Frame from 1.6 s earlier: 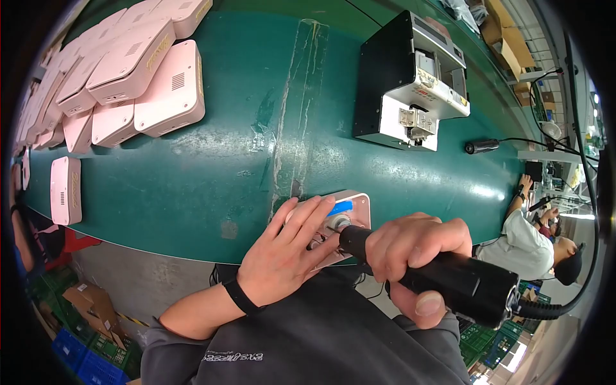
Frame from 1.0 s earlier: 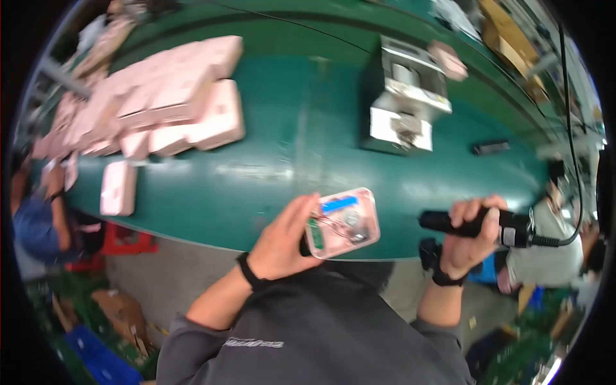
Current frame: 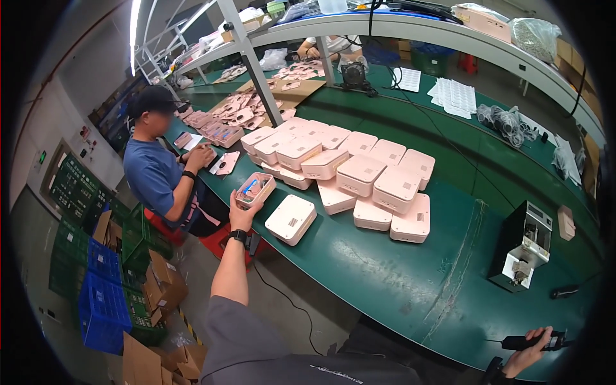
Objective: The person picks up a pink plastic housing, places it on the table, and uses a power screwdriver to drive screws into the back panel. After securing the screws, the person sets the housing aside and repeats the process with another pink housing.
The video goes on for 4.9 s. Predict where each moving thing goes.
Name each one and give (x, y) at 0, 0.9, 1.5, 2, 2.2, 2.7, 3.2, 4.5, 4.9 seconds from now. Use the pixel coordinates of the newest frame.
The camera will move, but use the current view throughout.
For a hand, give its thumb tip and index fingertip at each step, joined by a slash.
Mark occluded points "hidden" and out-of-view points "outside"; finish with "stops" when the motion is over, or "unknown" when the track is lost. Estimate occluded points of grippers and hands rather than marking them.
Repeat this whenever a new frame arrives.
black power screwdriver: (531, 342) (534, 340) (543, 327) (566, 264) (562, 281) (552, 291) (557, 282) (547, 273) (563, 279)
closed pink plastic housing: (291, 218) (351, 269) (492, 303) (491, 300) (489, 299) (490, 299) (488, 300) hidden (489, 300)
left hand: (260, 206)/(235, 189) (336, 296)/(340, 263) (460, 322)/(489, 296) stops
right hand: (550, 330)/(544, 329) (543, 330)/(544, 327) (545, 319)/(546, 313) (572, 248)/(567, 246) (569, 267)/(565, 266) (557, 277)/(554, 277) (562, 266)/(559, 264) (554, 258)/(548, 258) (571, 262)/(567, 260)

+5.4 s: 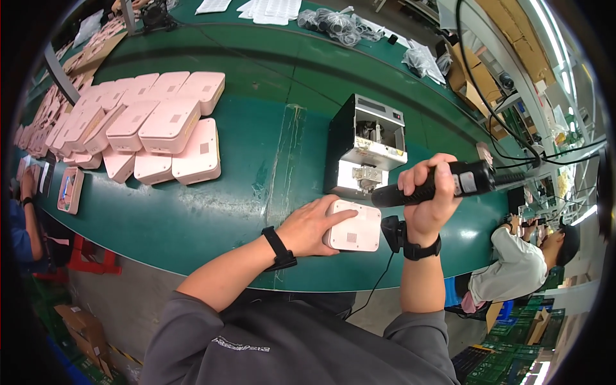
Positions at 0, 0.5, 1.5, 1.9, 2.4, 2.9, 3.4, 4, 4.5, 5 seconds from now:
black power screwdriver: (433, 185) (408, 188) (433, 172) (432, 227) (422, 225) (442, 175) (422, 229) (400, 235) (437, 181) (437, 176)
closed pink plastic housing: (352, 226) (355, 226) (328, 215) stops
left hand: (334, 250)/(356, 212) (334, 250)/(356, 214) (311, 241)/(331, 203) stops
right hand: (442, 164)/(432, 161) (407, 173)/(401, 167) (445, 153)/(434, 152) (442, 214)/(433, 203) (428, 215)/(422, 208) (453, 153)/(443, 151) (438, 216)/(425, 203) (405, 232)/(396, 217) (447, 158)/(439, 152) (450, 153)/(439, 153)

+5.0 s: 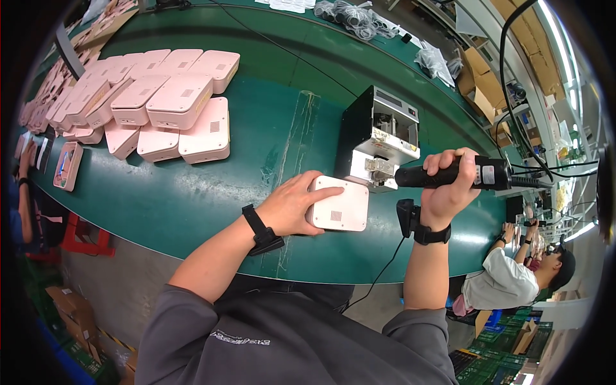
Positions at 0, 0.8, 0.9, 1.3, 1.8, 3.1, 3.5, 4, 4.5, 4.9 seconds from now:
black power screwdriver: (452, 174) (404, 229) (396, 225) (376, 230) (356, 212) (431, 199) (439, 202) (436, 207) (438, 204) (431, 205)
closed pink plastic housing: (337, 204) (330, 201) (327, 199) (320, 203) (326, 222) (393, 238) (404, 225) (346, 154) (369, 162) (358, 93)
right hand: (467, 153)/(455, 153) (419, 229)/(405, 203) (408, 225)/(396, 200) (356, 227)/(366, 208) (326, 205)/(338, 194) (453, 184)/(443, 180) (457, 194)/(448, 186) (450, 192)/(442, 189) stops

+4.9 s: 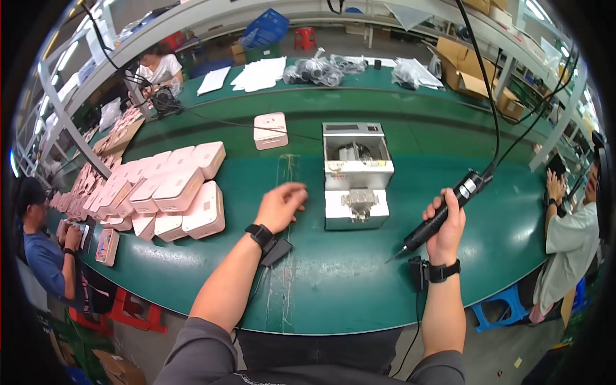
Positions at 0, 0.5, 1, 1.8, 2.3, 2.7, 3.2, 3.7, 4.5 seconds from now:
black power screwdriver: (443, 214) (442, 212) (431, 207) (443, 215) (432, 218) (445, 214) stops
closed pink plastic housing: (178, 189) (178, 189) (178, 189) (178, 189) (178, 189) (178, 189) (178, 189) (179, 190) (193, 186)
left hand: (303, 190)/(302, 182) (311, 191)/(312, 187) (301, 197)/(300, 192) (301, 193)/(303, 188) (309, 199)/(307, 192) (315, 219)/(310, 204) (200, 199)/(179, 175) (192, 209)/(175, 190) (198, 212)/(180, 194)

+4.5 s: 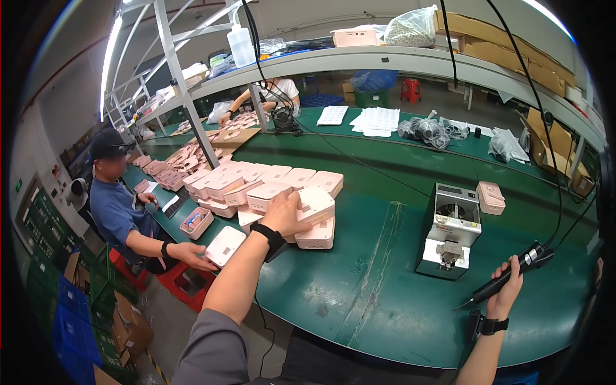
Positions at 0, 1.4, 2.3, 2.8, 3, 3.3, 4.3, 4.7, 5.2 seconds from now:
black power screwdriver: (506, 277) (498, 277) (496, 278) (495, 278) (498, 278) (493, 271) (500, 279) (516, 256) (500, 232)
closed pink plastic housing: (310, 205) (423, 300) (423, 299) (421, 300) (427, 300) (434, 298) (434, 298) (425, 297) (424, 298)
left hand: (308, 227)/(297, 207) (388, 327)/(414, 289) (387, 323)/(412, 285) (383, 324)/(408, 285) (386, 321)/(412, 283) (336, 297)/(349, 269) (392, 294)/(408, 271) (397, 323)/(424, 287) (398, 319)/(427, 285)
right hand: (517, 256)/(511, 259) (513, 259)/(501, 259) (507, 257)/(497, 260) (505, 257)/(494, 261) (509, 258)/(498, 262) (513, 245)/(502, 250) (513, 259)/(502, 261) (515, 238)/(513, 235) (494, 214)/(495, 215)

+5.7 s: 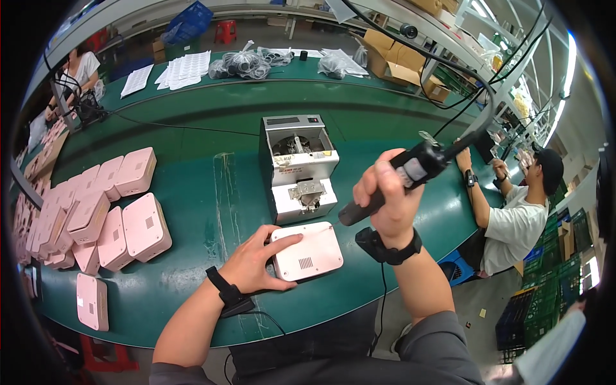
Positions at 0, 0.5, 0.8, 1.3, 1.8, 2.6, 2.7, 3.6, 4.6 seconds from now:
black power screwdriver: (393, 183) (396, 182) (391, 183) (383, 183) (371, 148) (354, 167) (354, 169) (340, 167) (311, 171)

